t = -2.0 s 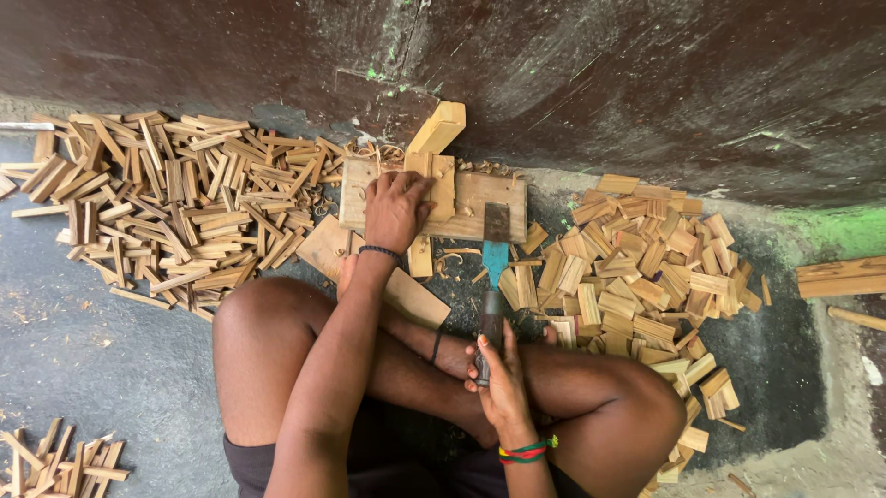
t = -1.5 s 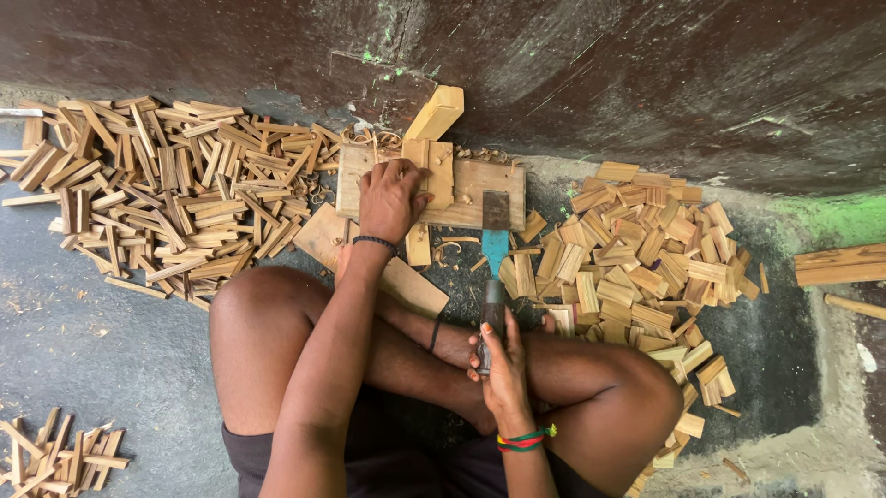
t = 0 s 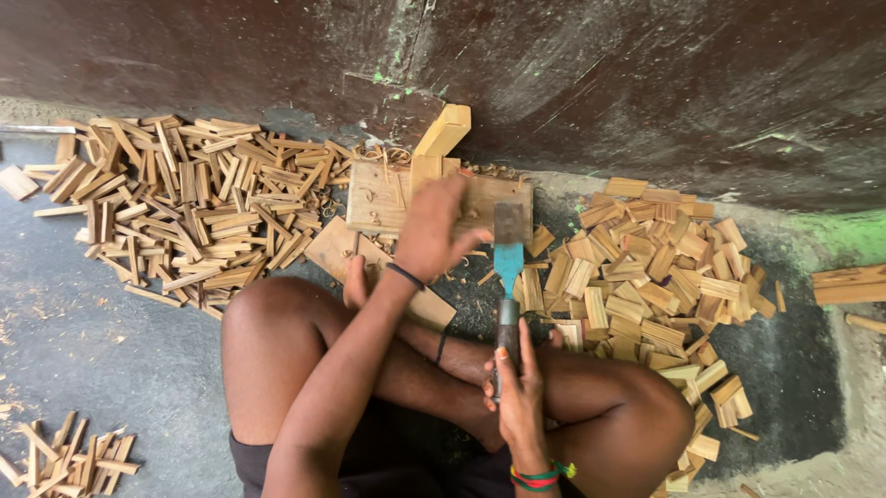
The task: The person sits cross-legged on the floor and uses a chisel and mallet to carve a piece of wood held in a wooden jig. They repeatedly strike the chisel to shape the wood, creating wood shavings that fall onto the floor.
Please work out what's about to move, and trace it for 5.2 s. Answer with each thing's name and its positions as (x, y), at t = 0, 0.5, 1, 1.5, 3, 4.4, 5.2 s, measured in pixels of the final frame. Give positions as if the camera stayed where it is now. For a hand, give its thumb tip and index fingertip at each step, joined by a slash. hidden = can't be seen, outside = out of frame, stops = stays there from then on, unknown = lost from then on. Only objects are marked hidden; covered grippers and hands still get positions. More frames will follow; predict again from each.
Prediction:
wide chisel with blue neck and dark handle: (508, 297) (467, 296) (464, 296) (456, 290) (497, 269) (462, 274) (447, 252)
left hand: (492, 235)/(464, 175) (510, 282)/(489, 277) (504, 274)/(481, 274) (498, 270)/(484, 267) (435, 202)/(427, 167) (498, 251)/(485, 250) (483, 229)/(483, 226)
right hand: (498, 350)/(521, 321) (486, 350)/(486, 320) (484, 349)/(485, 319) (465, 342)/(474, 312) (504, 310)/(508, 286) (470, 320)/(479, 291) (443, 294)/(459, 266)

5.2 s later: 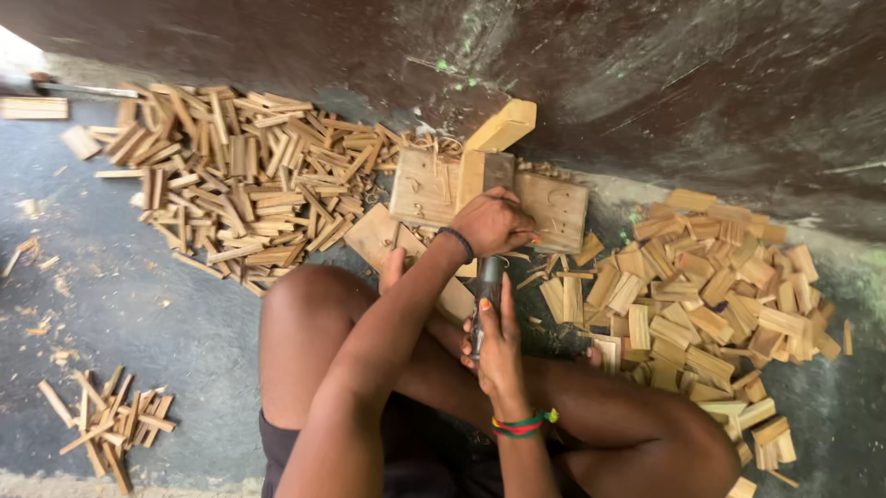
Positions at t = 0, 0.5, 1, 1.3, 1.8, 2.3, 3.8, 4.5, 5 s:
wide chisel with blue neck and dark handle: (491, 256) (541, 266) (525, 295) (523, 293) (522, 295) (535, 296) (509, 295) (496, 289) (486, 256)
left hand: (532, 236)/(531, 233) (490, 206)/(479, 178) (493, 217)/(487, 188) (495, 215)/(491, 192) (490, 207)/(488, 196) (489, 208)/(479, 158) (549, 278)/(526, 274) (543, 275)/(516, 269) (531, 239)/(517, 234)
right hand: (484, 300)/(502, 271) (538, 324)/(543, 292) (517, 345)/(537, 317) (514, 344)/(535, 316) (512, 345)/(534, 317) (528, 348)/(547, 320) (510, 362)/(526, 324) (486, 353)/(510, 316) (472, 313)/(488, 287)

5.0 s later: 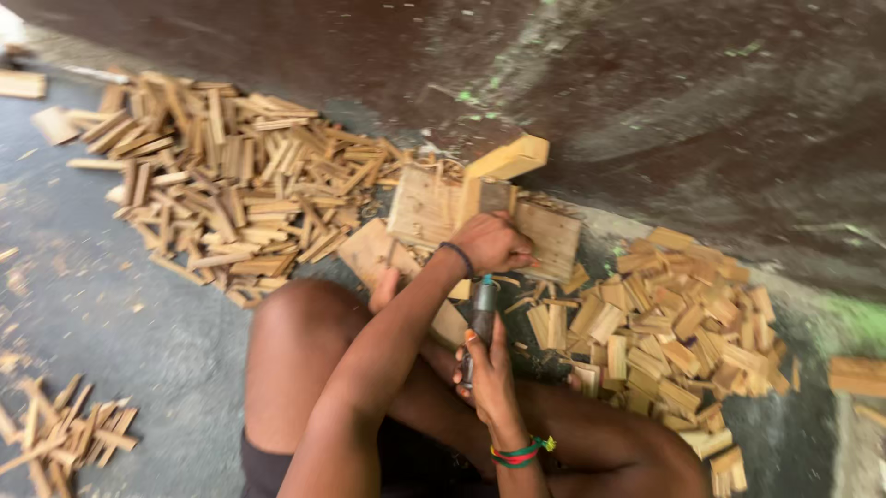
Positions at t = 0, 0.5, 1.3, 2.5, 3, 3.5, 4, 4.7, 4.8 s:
wide chisel with blue neck and dark handle: (487, 278) (503, 294) (511, 334) (506, 326) (503, 322) (495, 317) (492, 310) (492, 272) (495, 273)
left hand: (534, 264)/(520, 258) (556, 282)/(539, 272) (561, 325)/(541, 315) (556, 316)/(536, 308) (555, 303)/(527, 301) (548, 295)/(526, 294) (547, 287)/(515, 286) (548, 255)/(524, 253) (549, 253)/(531, 248)
right hand: (471, 335)/(487, 308) (491, 357)/(515, 320) (514, 397)/(528, 360) (521, 390)/(522, 352) (516, 388)/(520, 350) (498, 382)/(512, 345) (482, 374)/(504, 338) (489, 329)/(509, 299) (484, 324)/(505, 295)

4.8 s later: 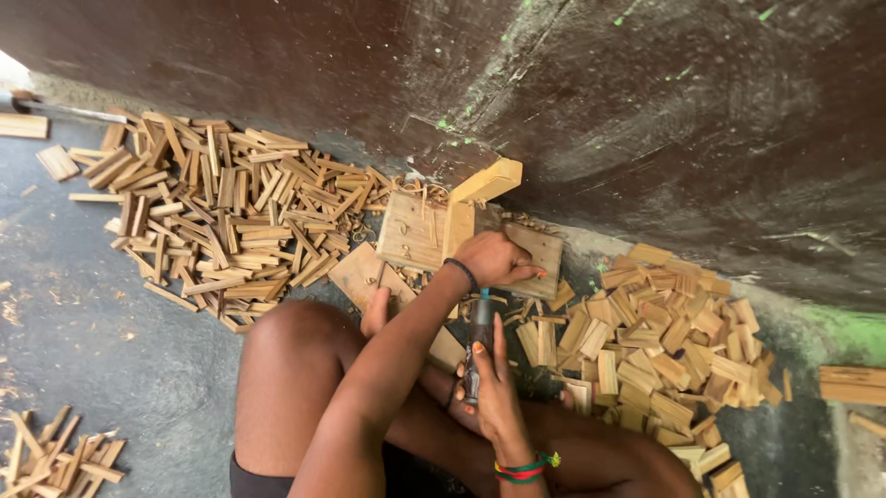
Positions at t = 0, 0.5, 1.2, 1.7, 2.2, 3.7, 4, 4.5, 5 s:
wide chisel with blue neck and dark handle: (485, 293) (529, 301) (525, 324) (521, 321) (523, 324) (499, 346) (502, 345) (501, 344) (495, 343)
left hand: (536, 272)/(519, 268) (489, 263)/(475, 240) (500, 264)/(494, 237) (503, 261)/(490, 235) (486, 267)/(485, 213) (546, 316)/(531, 311) (550, 318)/(529, 313) (548, 317)/(526, 312) (535, 307)/(504, 306)
right hand: (475, 343)/(495, 314) (530, 351)/(534, 321) (507, 373)/(533, 346) (501, 370)/(529, 344) (503, 372)/(531, 345) (505, 411)/(516, 374) (512, 411)/(519, 374) (512, 410)/(518, 373) (499, 411)/(513, 374)

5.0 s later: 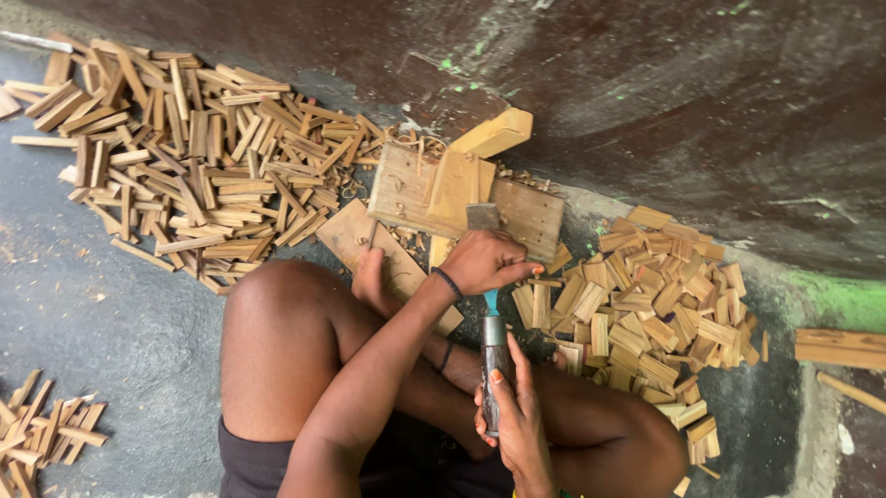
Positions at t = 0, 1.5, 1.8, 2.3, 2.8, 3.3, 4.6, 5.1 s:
wide chisel with blue neck and dark handle: (491, 307) (485, 284) (483, 257) (499, 254) (561, 308) (548, 293) (543, 298) (533, 295)
small thin wooden stick: (475, 180) (475, 180) (475, 180) (475, 180) (466, 170) (447, 158) (95, 271) (25, 349)
left hand: (536, 271)/(503, 270) (535, 244)/(497, 242) (535, 218)/(495, 215) (526, 221)/(501, 221) (478, 201)/(451, 171) (445, 173)/(427, 175) (82, 339)/(64, 339) (1, 427)/outside
right hand: (495, 376)/(508, 338) (483, 342)/(499, 308) (474, 312)/(491, 282) (504, 312)/(506, 285) (549, 348)/(558, 330) (533, 335)/(543, 317) (517, 338)/(535, 320) (505, 336)/(529, 317)

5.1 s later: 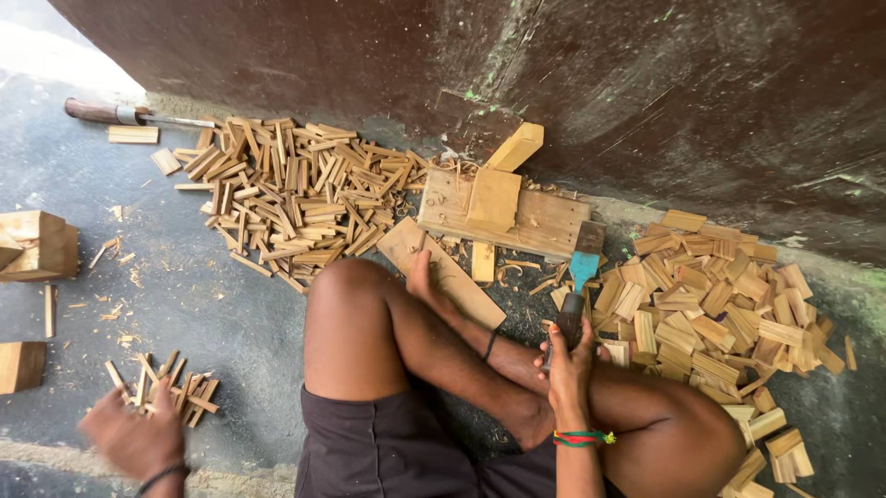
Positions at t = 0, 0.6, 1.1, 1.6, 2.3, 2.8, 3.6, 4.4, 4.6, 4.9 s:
small thin wooden stick: (177, 345) (119, 415) stops
left hand: (163, 386)/(127, 398) (324, 180)/(319, 173) (329, 168)/(327, 163) (404, 170)/(412, 167) (500, 196)/(512, 198) (491, 227)/(498, 172) (489, 230)/(487, 176) (501, 168)/(491, 161) (487, 161)/(480, 160) (444, 160)/(429, 126)

